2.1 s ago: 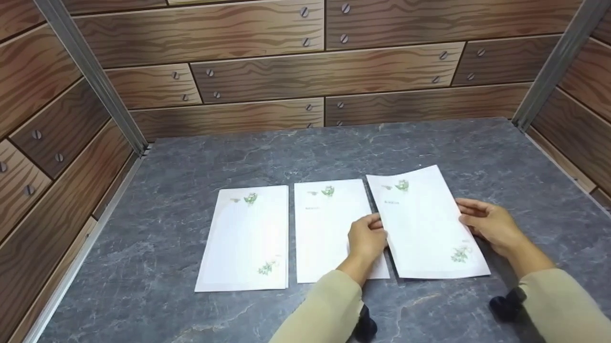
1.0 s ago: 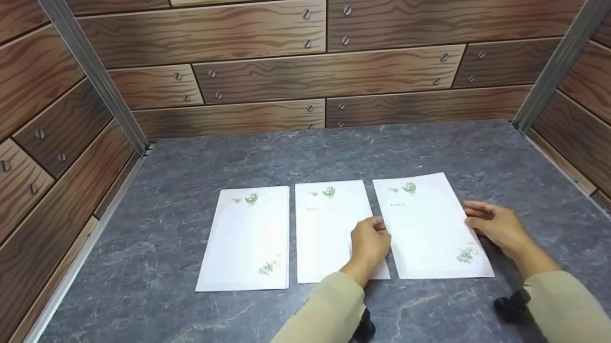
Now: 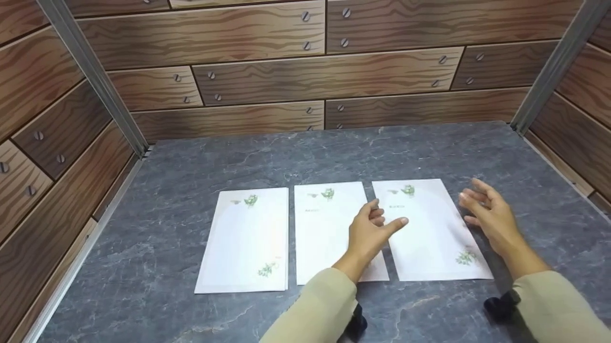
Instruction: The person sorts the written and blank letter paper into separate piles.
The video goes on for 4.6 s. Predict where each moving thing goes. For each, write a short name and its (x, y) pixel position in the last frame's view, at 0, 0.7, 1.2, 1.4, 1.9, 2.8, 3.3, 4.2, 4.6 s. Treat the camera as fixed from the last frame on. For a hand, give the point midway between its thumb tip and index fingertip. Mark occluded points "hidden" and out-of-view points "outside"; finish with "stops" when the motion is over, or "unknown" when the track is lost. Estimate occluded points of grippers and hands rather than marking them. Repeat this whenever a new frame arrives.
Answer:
left hand: (397, 212) (363, 203) (333, 200) (325, 200) (311, 204) (304, 213) stops
right hand: (472, 191) (453, 188) (433, 189) (426, 190) (408, 195) (380, 207) stops

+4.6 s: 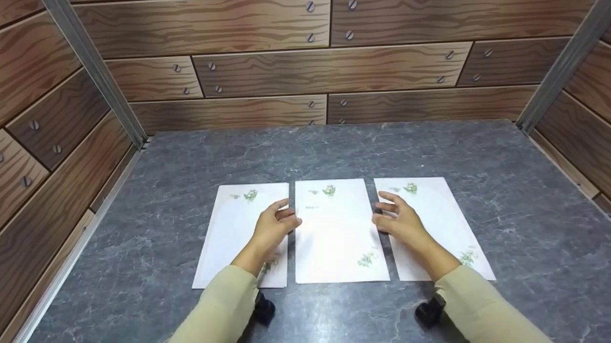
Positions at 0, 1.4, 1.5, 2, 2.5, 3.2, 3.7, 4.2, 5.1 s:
written floral letter paper: (338, 229) (338, 229) (338, 229) (338, 229) (338, 229) (338, 229) (340, 229) (340, 226) (354, 225)
left hand: (304, 212) (311, 236) (312, 236) (313, 238) (312, 237) (310, 233) (308, 225) (306, 223) (320, 214)
right hand: (384, 207) (373, 233) (373, 233) (372, 234) (371, 234) (378, 223) (382, 218) (383, 216) (398, 210)

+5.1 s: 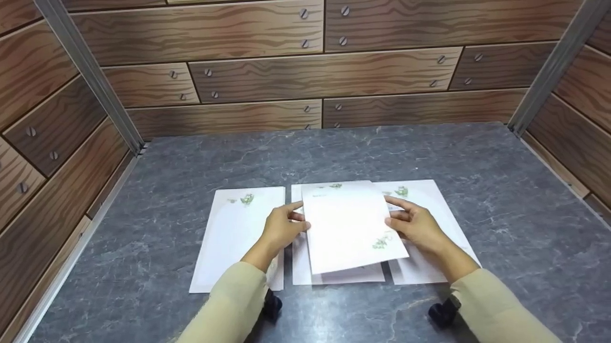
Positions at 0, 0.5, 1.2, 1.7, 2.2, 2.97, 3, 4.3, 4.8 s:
written floral letter paper: (349, 227) (372, 224) (403, 226) (422, 229) (429, 229) (418, 227) stops
left hand: (316, 217) (336, 213) (363, 217) (379, 221) (383, 223) (386, 225) (387, 225) (328, 203) (306, 204)
right hand: (393, 212) (413, 211) (441, 213) (458, 220) (463, 224) (465, 219) (466, 218) (420, 196) (396, 201)

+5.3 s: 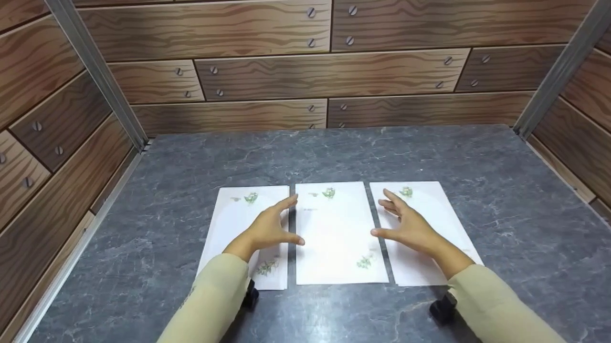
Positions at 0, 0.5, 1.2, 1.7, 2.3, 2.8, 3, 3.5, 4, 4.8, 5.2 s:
written floral letter paper: (338, 232) (338, 232) (338, 232) (338, 232) (338, 230) (338, 231) (338, 231) (337, 231) (339, 229) (343, 220) (354, 221)
left hand: (311, 221) (313, 235) (314, 240) (314, 241) (314, 240) (313, 234) (311, 229) (306, 221) (308, 219) (311, 211) (322, 210)
right hand: (383, 213) (374, 228) (373, 235) (372, 237) (372, 235) (373, 232) (376, 227) (379, 220) (380, 214) (385, 206) (397, 205)

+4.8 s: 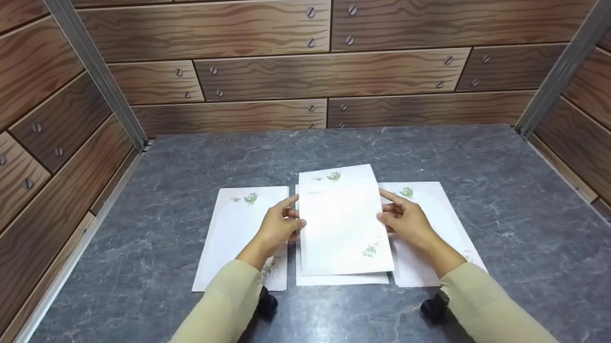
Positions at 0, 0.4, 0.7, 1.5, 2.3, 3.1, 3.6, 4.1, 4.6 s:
written floral letter paper: (343, 221) (354, 221) (371, 224) (405, 229) (430, 235) stops
left hand: (311, 212) (322, 211) (337, 213) (367, 217) (386, 222) (386, 224) (385, 224) (379, 211) (362, 203)
right hand: (386, 206) (397, 205) (413, 207) (443, 213) (462, 221) (467, 221) (469, 218) (469, 208) (444, 195)

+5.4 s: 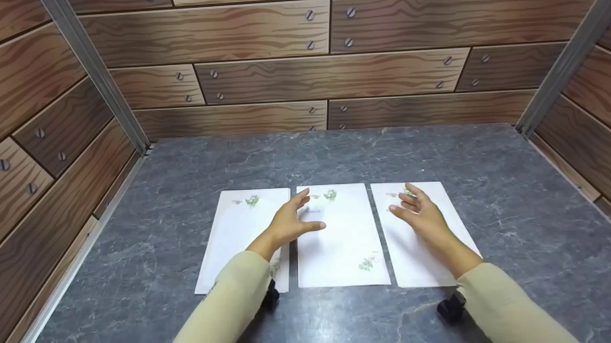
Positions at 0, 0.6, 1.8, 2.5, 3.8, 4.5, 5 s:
left hand: (326, 210) (320, 226) (313, 238) (314, 238) (307, 220) (309, 217) (311, 215)
right hand: (405, 198) (381, 215) (376, 237) (376, 237) (381, 224) (382, 215) (383, 211)

